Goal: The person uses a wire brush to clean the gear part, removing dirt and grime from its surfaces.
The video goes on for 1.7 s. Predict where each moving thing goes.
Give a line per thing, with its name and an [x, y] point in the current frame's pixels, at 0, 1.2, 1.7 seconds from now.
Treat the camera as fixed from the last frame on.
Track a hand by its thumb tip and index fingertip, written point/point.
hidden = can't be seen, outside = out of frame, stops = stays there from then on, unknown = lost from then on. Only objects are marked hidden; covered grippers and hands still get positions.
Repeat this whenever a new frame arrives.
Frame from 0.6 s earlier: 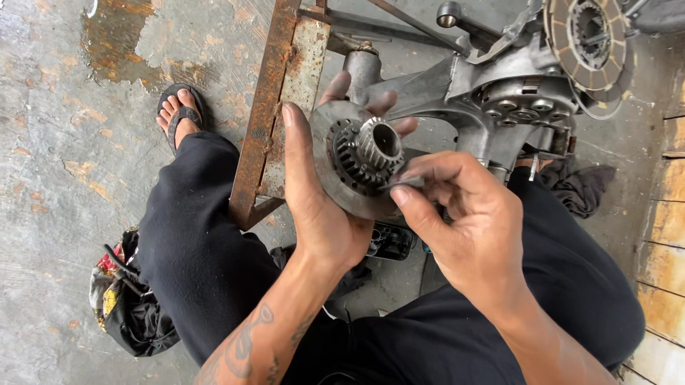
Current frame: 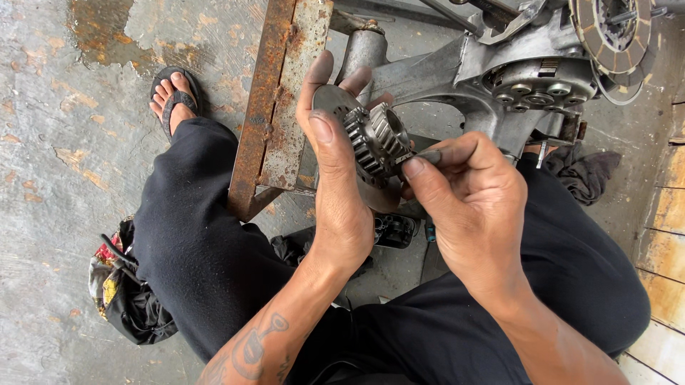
small dark gray abrasive piece: [426, 157] [433, 155] [451, 147]
left hand: [320, 135]/[325, 71] [281, 113]/[345, 85] [285, 104]/[356, 47]
right hand: [410, 167]/[425, 171] [447, 167]/[445, 165] [455, 160]/[459, 154]

